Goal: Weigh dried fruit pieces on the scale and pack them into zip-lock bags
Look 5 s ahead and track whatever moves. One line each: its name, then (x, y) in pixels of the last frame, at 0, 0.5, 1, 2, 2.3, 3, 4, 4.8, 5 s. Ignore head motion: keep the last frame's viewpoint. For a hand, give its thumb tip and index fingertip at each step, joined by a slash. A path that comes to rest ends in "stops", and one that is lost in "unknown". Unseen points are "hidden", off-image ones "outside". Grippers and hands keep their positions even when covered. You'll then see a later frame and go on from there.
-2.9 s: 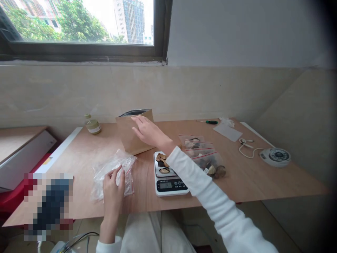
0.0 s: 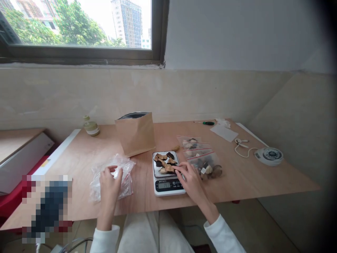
clear zip-lock bag: hidden (121, 174) (146, 180) (140, 166) (144, 164) (146, 164) (145, 168) stops
small dark dried fruit piece: (176, 169) (178, 171) (178, 171) (181, 167) (155, 164) (147, 172) (145, 176) (147, 176) hidden
tan dried fruit piece: (169, 168) (171, 170) (171, 170) (171, 170) (173, 171) (176, 171) hidden hidden hidden
handful of dried fruit pieces: (161, 165) (161, 165) (161, 165) (161, 165) (161, 165) (161, 165) (161, 166) (147, 158) (146, 171)
left hand: (121, 167)/(117, 167) (124, 175)/(123, 175) (134, 186)/(132, 172) (140, 165)/(143, 164) (144, 165)/(146, 163) (142, 162)/(144, 161) (138, 164)/(141, 164) (142, 164)/(145, 164) (140, 165)/(143, 166)
right hand: (177, 171)/(173, 167) (176, 195)/(169, 193) (159, 181)/(156, 187) (181, 165)/(183, 167) (160, 158)/(159, 158) (175, 170)/(173, 167) (161, 173)/(158, 163) (149, 158)/(146, 155) (159, 152)/(154, 150)

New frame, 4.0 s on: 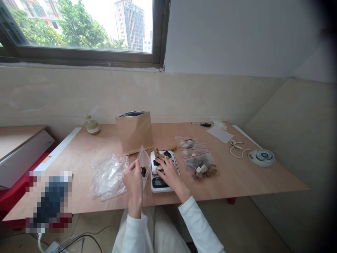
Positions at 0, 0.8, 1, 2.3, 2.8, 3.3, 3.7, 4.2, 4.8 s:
clear zip-lock bag: (143, 165) (144, 166) (144, 166) (144, 167) (144, 168) (143, 167) (144, 165) (144, 164) (152, 170)
handful of dried fruit pieces: (158, 164) (145, 155) (144, 168) hidden hidden hidden hidden hidden hidden
curled dried fruit slice: (157, 154) (160, 153) (161, 152) (160, 156) (145, 153) hidden hidden hidden hidden
dark brown dried fruit piece: (167, 155) (167, 155) hidden hidden hidden (169, 157) (169, 154) (147, 162) hidden
left hand: (137, 161)/(140, 161) (141, 161)/(144, 161) (138, 162)/(141, 163) (138, 163)/(140, 163) (137, 163)/(139, 161) (135, 163)/(136, 162) (137, 162)/(138, 160) (135, 161)/(136, 158) (135, 163)/(131, 155)
right hand: (158, 171)/(156, 161) (147, 155)/(145, 152) (156, 150)/(152, 148) (162, 157)/(160, 156) (151, 149)/(149, 148) (167, 161)/(165, 156) (168, 154)/(165, 153) (153, 159)/(152, 150) (167, 164)/(159, 160)

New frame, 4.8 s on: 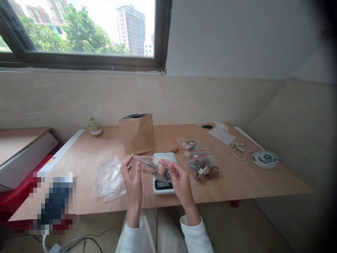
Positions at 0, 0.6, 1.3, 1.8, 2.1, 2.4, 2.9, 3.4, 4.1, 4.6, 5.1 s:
clear zip-lock bag: (155, 171) (162, 176) (166, 176) (155, 171) (151, 175) (150, 175) (149, 175) (150, 174) (152, 175) stops
left hand: (139, 164)/(134, 157) (141, 164)/(141, 164) (144, 165)/(144, 164) (146, 165)/(146, 166) (147, 166)/(147, 166) (146, 165)/(146, 165) (144, 166)/(145, 164) (147, 166)/(147, 168) (145, 167)/(145, 167) (141, 166)/(140, 167) (149, 167)/(149, 168)
right hand: (170, 165)/(162, 161) (183, 166)/(176, 165) (186, 166)/(183, 166) (155, 169)/(153, 159) (156, 163)/(152, 169) (150, 164)/(148, 167) (150, 161)/(148, 165) (152, 161)/(150, 165) (151, 164)/(150, 167) (159, 162)/(159, 167) (154, 164)/(156, 167)

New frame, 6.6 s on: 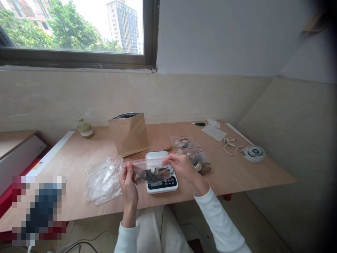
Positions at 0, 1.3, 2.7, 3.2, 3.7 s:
brown paper pouch: (130, 135) (130, 134) (133, 151) stops
clear zip-lock bag: (152, 172) (192, 147) (190, 151) stops
left hand: (130, 164)/(135, 168) (117, 115)/(112, 111) (127, 159)/(128, 156) stops
right hand: (165, 160)/(162, 164) (183, 148)/(186, 141) (125, 159)/(126, 160) unknown

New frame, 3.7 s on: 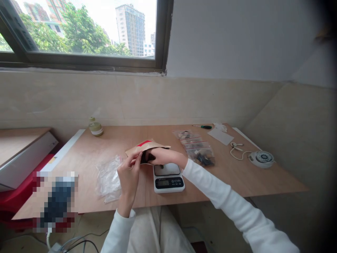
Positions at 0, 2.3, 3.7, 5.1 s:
left hand: (142, 156)/(142, 154) (140, 153)/(140, 150) (135, 144)/(134, 142) (136, 145)/(135, 143)

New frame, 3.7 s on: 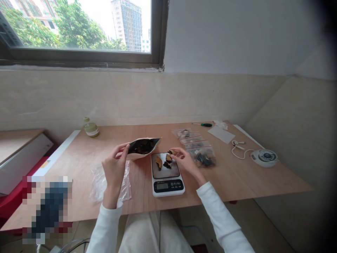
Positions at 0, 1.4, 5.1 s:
left hand: (129, 148)/(129, 145) (130, 149)/(130, 146) (137, 159)/(138, 157)
right hand: (172, 156)/(171, 150) (171, 170)/(171, 165) (153, 160)/(145, 157)

